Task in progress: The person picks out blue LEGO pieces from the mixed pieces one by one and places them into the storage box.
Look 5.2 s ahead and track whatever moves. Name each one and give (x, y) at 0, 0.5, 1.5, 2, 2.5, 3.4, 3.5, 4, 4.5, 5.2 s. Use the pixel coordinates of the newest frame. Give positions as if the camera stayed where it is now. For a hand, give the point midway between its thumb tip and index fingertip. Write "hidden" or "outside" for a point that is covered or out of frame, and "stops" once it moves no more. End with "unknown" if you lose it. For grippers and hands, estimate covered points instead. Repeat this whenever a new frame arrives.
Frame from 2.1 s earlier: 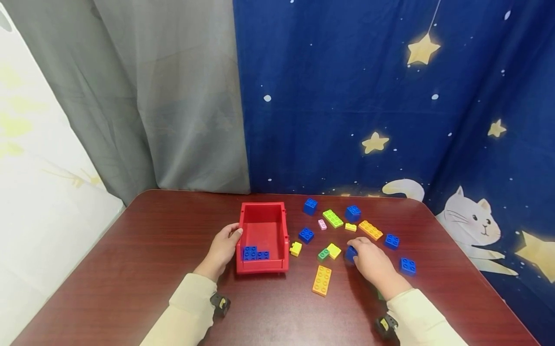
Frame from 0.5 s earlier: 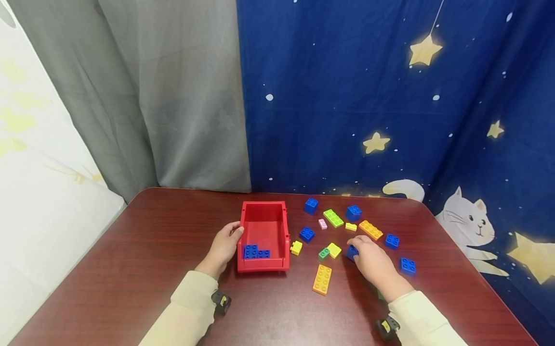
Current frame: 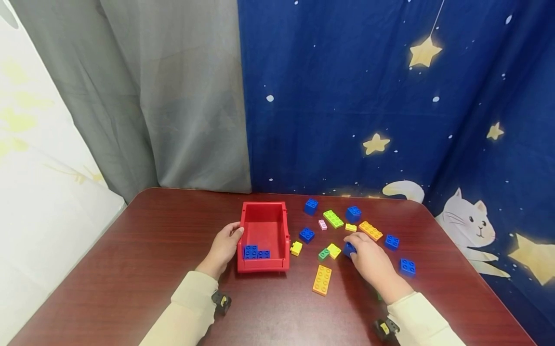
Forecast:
blue square LEGO brick: (349, 249) (343, 244) (321, 239) (301, 240) (288, 241) (274, 243) (274, 243) (272, 244) (271, 251) (270, 254)
right hand: (343, 248) (336, 244) (314, 242) (296, 244) (282, 247) (268, 250) (267, 250) (265, 249) (265, 256) (265, 259)

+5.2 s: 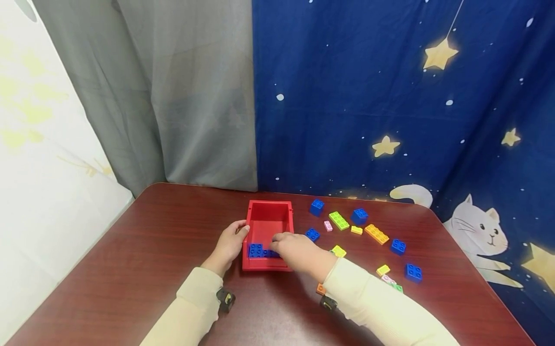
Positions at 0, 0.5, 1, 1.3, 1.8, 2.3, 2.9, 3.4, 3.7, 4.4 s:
right hand: (270, 259) (270, 258) (269, 257) (268, 258) (268, 257) (269, 258) (266, 256) (267, 255) (268, 252) (281, 246)

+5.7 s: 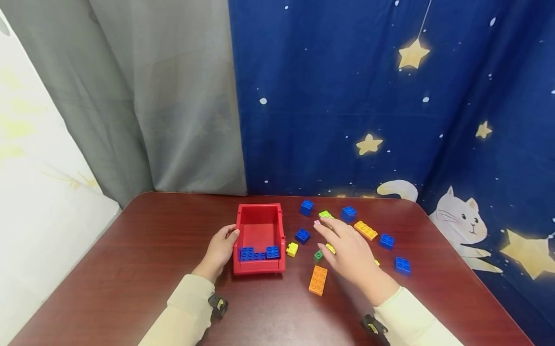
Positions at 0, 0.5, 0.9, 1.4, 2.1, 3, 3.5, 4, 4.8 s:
right hand: (311, 236) (328, 237) (341, 237) (360, 242) (383, 251) (392, 261) stops

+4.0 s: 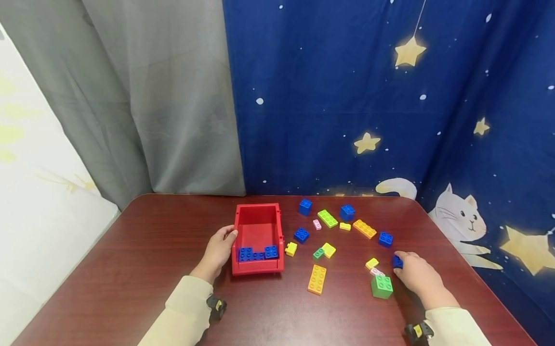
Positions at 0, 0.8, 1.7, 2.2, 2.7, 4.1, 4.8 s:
blue square LEGO brick: (397, 261) (397, 262) (395, 255) (377, 243) (343, 238) (266, 238) (253, 237)
right hand: (392, 264) (394, 263) (391, 255) (372, 243) (338, 238) (263, 240) (249, 239)

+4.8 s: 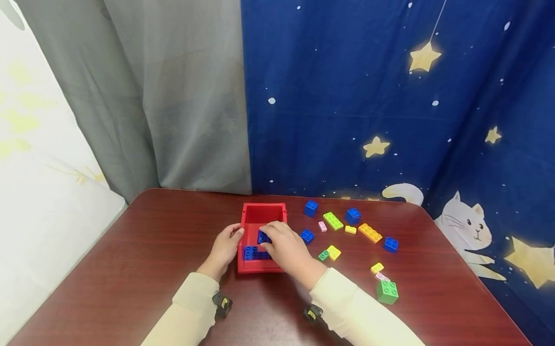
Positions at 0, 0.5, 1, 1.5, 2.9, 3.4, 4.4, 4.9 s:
blue square LEGO brick: (264, 237) (260, 236) (254, 236) (252, 238) stops
right hand: (255, 239) (251, 238) (245, 237) (244, 237) (242, 241) (243, 242) stops

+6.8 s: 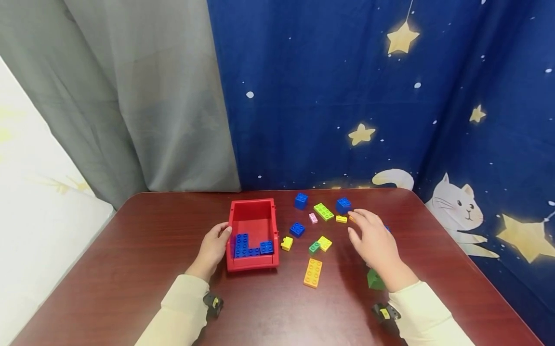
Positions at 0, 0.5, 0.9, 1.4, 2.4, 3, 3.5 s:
right hand: (345, 222) (369, 221) unknown

